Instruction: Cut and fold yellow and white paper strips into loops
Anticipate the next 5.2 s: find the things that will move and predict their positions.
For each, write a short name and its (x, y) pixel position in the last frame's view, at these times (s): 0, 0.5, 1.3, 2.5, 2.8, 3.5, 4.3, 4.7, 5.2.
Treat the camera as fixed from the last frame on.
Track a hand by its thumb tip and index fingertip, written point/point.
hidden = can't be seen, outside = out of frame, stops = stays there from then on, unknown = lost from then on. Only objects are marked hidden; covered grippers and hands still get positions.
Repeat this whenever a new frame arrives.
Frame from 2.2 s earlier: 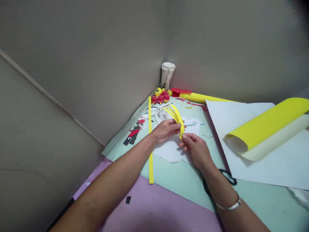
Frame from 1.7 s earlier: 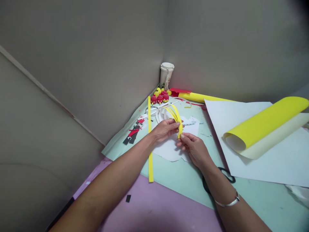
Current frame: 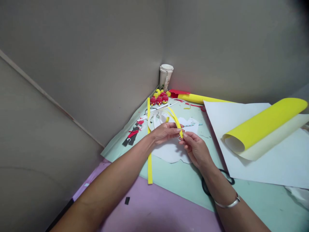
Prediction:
bunch of curled yellow paper strips: (176, 120) (175, 119) (176, 119) (173, 122) (171, 128) (168, 134) (166, 133) (174, 137) (185, 142)
left hand: (182, 131)/(183, 127) (180, 128)/(182, 125) (181, 129)/(182, 126) (172, 121)/(179, 122) (175, 133)/(180, 130) (171, 138)/(175, 137) (173, 138)/(175, 138) (180, 143)/(182, 147) (183, 144)/(185, 158)
right hand: (184, 134)/(183, 135) (183, 135)/(182, 131) (183, 135)/(182, 132) (178, 140)/(178, 140) (178, 151)/(177, 152) (175, 162)/(173, 164) (172, 165)/(171, 165) (188, 148)/(181, 147) (184, 139)/(184, 148)

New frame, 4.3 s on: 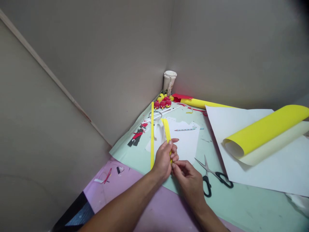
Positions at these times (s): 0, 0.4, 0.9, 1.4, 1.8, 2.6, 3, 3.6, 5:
bunch of curled yellow paper strips: (168, 135) (175, 140) (185, 145) (185, 145) (186, 141) (186, 141) (190, 145) (192, 145) (197, 144)
left hand: (175, 140)/(177, 140) (181, 145)/(183, 149) (184, 146)/(185, 159) (185, 147)/(185, 159) (187, 149)/(187, 159) (187, 151)/(188, 160) (189, 151)/(190, 163) (191, 154)/(191, 165) (193, 160)/(194, 170)
right hand: (173, 165)/(172, 165) (188, 150)/(182, 149) (184, 142)/(184, 151) (185, 142)/(185, 151) (185, 142)/(187, 154) (188, 140)/(181, 141) (196, 139)/(186, 137) (196, 139)/(189, 138) (202, 136)/(196, 136)

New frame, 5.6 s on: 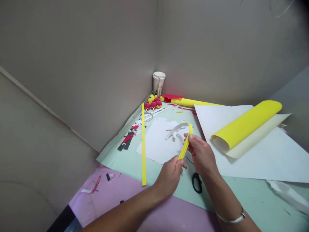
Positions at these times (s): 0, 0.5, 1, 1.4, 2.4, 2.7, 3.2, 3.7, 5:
bunch of curled yellow paper strips: (186, 143) (187, 144) (177, 152) (169, 152) (164, 149) (163, 148) (162, 150) (155, 151) (165, 146)
small white paper sheet: (163, 140) (163, 140) (163, 140) (163, 140) (163, 140) (163, 140) (163, 140) (163, 140) (170, 121)
left hand: (183, 159)/(185, 168) (184, 162)/(187, 171) (172, 136)/(179, 135) (167, 129)/(172, 128) (162, 114)/(168, 112) (160, 111)/(166, 111) (157, 112)/(162, 115) (159, 121)/(161, 123) (176, 122)/(176, 125)
right hand: (189, 135)/(185, 136) (191, 136)/(185, 137) (175, 145)/(170, 145) (167, 149)/(164, 152) (162, 152)/(162, 159) (162, 153)/(160, 160) (161, 152)/(160, 160) (189, 159)/(191, 152) (179, 140)/(178, 133)

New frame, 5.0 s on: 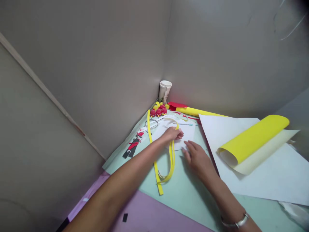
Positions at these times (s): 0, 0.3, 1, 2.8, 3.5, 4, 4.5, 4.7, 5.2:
bunch of curled yellow paper strips: (171, 156) (167, 165) (161, 155) hidden hidden (179, 187) (172, 172) (172, 174) (181, 171)
straight narrow yellow paper strip: (153, 151) (153, 151) (153, 151) (154, 145) (175, 133) (175, 123) (180, 125) stops
left hand: (183, 131)/(184, 134) (180, 139)/(180, 143) (159, 130)/(161, 134) unknown

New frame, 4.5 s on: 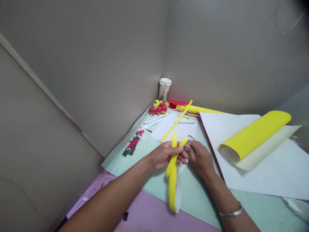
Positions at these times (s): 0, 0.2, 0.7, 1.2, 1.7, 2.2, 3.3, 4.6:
bunch of curled yellow paper strips: (173, 169) (173, 171) (182, 168) (167, 152) (174, 160) (171, 159) (172, 162) (185, 148)
left hand: (184, 149)/(189, 149) (184, 149)/(185, 148) (183, 145)/(184, 153) (165, 127)/(165, 133) (174, 137)/(171, 139) (171, 131)/(170, 137) (177, 141)/(174, 141) (164, 129)/(162, 134)
right hand: (191, 147)/(186, 146) (189, 146)/(184, 147) (201, 139)/(197, 142) (217, 136)/(214, 142) (184, 153)/(179, 160) (187, 151)/(181, 157) (177, 163)/(170, 164) (212, 137)/(210, 136)

